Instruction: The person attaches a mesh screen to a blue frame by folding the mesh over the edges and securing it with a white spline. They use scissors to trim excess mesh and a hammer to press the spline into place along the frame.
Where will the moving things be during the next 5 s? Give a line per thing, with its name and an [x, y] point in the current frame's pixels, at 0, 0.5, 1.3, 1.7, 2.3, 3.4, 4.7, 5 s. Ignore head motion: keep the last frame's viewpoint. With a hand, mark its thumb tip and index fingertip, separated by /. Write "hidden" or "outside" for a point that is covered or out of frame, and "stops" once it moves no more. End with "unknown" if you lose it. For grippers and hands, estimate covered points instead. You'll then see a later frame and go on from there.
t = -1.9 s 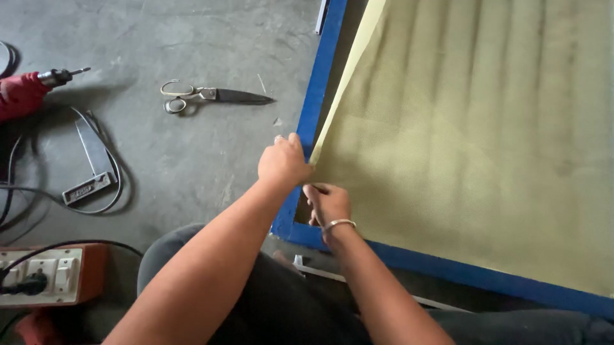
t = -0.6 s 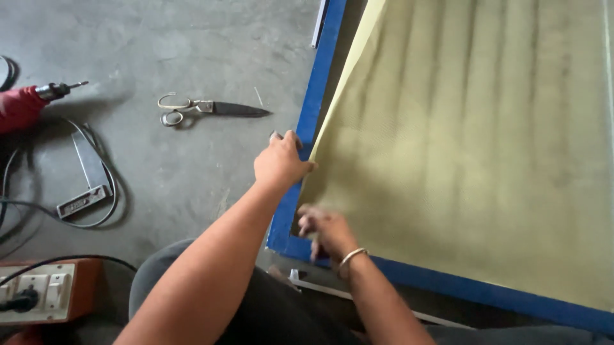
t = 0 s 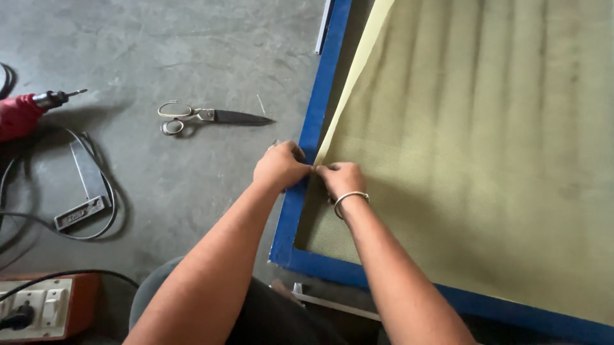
left hand: [312, 170]/[299, 159] [316, 172]/[300, 162] [315, 171]/[296, 151] [314, 169]/[298, 152] [317, 171]/[296, 149] [325, 148]/[307, 125] [323, 146]/[307, 130] [322, 147]/[308, 130]
right hand: [318, 166]/[320, 174] [319, 164]/[319, 171] [313, 201]/[308, 187] [315, 207]/[312, 193] [310, 237]/[307, 215] [325, 159]/[329, 157] [332, 139]/[335, 141] [336, 148]/[332, 136]

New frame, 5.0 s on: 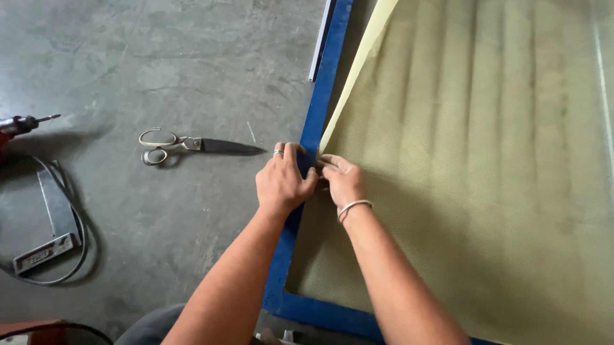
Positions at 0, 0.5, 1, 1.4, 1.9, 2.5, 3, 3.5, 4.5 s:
large yellow mesh sheet: [470, 149] [465, 147] [465, 146] [465, 145] [459, 146] [455, 140] [407, 141] [367, 145] [446, 158]
left hand: [314, 169]/[299, 152] [302, 165]/[295, 150] [302, 165]/[296, 150] [301, 163]/[295, 150] [297, 157]/[292, 142] [293, 170]/[283, 148] [354, 283]/[353, 255] [460, 308]/[458, 287] [186, 140]/[178, 115]
right hand: [327, 168]/[323, 156] [322, 186]/[323, 162] [327, 180]/[317, 159] [325, 188]/[320, 168] [319, 196]/[314, 177] [330, 206]/[321, 196] [569, 282]/[580, 272] [535, 310]/[539, 309] [484, 261]/[499, 243]

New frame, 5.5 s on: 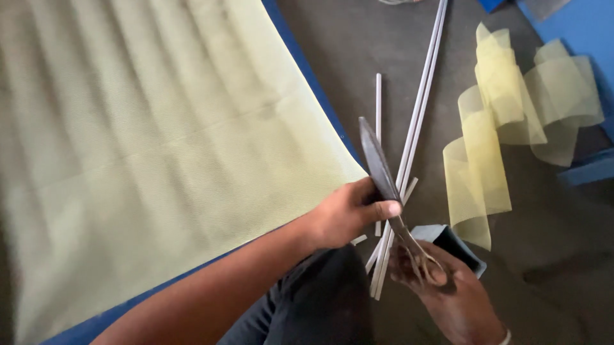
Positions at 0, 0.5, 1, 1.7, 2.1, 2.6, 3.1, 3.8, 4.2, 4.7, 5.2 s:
metal scissors: [395, 211] [406, 244] [399, 253] [404, 253] [403, 253] [400, 249] [402, 259] [395, 240] [396, 239] [393, 232] [472, 266]
large yellow mesh sheet: [153, 125] [156, 139] [174, 139] [181, 140] [182, 143] [186, 141] [187, 137] [186, 143] [185, 145] [183, 146] [177, 139]
left hand: [397, 206]/[394, 197] [362, 199]/[367, 169] [373, 193]/[379, 183] [377, 193]/[385, 186] [378, 194]/[385, 184] [378, 194]/[384, 184] [381, 193]/[386, 188] [385, 194]/[389, 187] [386, 195]/[389, 186] [387, 195]/[388, 186] [376, 145]/[386, 134]
right hand: [412, 266]/[398, 246] [414, 299]/[396, 269] [405, 305]/[409, 281] [413, 303]/[412, 275] [408, 303]/[409, 281] [398, 298]/[406, 269] [402, 301]/[411, 278] [395, 282]/[399, 264] [392, 281]/[399, 265] [387, 273]/[394, 251] [454, 300]/[465, 264]

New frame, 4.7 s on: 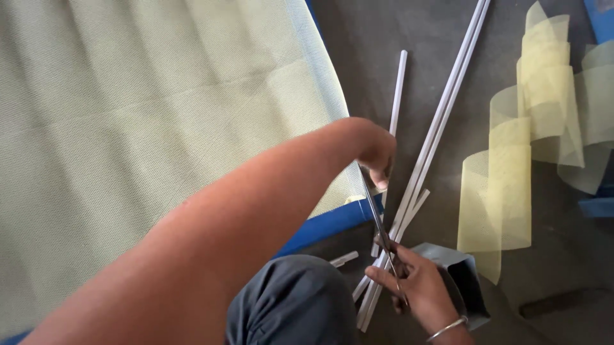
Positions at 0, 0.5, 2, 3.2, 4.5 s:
metal scissors: [383, 235] [458, 278] [409, 150] stops
large yellow mesh sheet: [149, 105] [137, 99] [152, 103] [152, 103] [148, 98]
left hand: [381, 190]/[383, 179] [382, 138]/[396, 127] [350, 186]/[342, 180] [343, 196]/[345, 184] [344, 186]/[334, 185]
right hand: [368, 271]/[378, 247] [430, 303]/[446, 267] [352, 199]/[357, 192] [362, 182]/[379, 173] [347, 175]/[373, 168]

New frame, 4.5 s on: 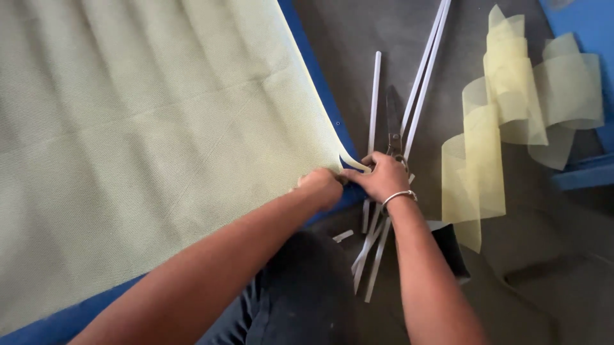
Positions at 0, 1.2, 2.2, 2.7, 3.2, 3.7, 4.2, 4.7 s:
large yellow mesh sheet: [153, 110] [140, 108] [135, 113] [139, 113] [145, 102] stops
left hand: [340, 184]/[330, 185] [335, 181]/[332, 174] [335, 192]/[340, 177] [334, 188]/[338, 175] [326, 183]/[326, 182] [336, 159]/[326, 170] [332, 178]/[329, 177] [338, 176]/[341, 170]
right hand: [342, 173]/[366, 165] [343, 177]/[357, 164] [339, 170]/[362, 164] [354, 174]/[362, 166] [345, 176]/[354, 166] [338, 177]/[357, 165] [347, 175]/[363, 175] [356, 182]/[372, 166]

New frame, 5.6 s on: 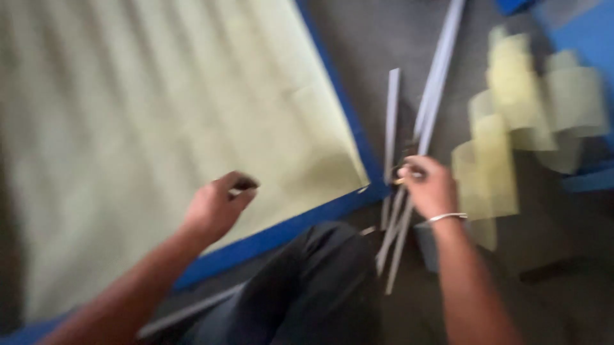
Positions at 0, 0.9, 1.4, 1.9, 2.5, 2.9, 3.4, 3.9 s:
long white spline strip: [206, 305] [182, 227] [210, 222] [221, 224] [262, 195] [272, 188] [278, 185] [278, 184]
left hand: [252, 194]/[252, 185] [136, 245]/[131, 237] [173, 241]/[169, 231] [184, 241]/[181, 233] [213, 217]/[207, 209] [110, 253]/[133, 235] [125, 256]/[148, 240] [138, 264]/[144, 254]
right hand: [400, 169]/[408, 158] [249, 204]/[244, 195] [282, 200]/[276, 200] [287, 200]/[280, 201] [250, 204]/[242, 202] [253, 200]/[244, 197] [265, 191]/[252, 191] [263, 192]/[254, 191]

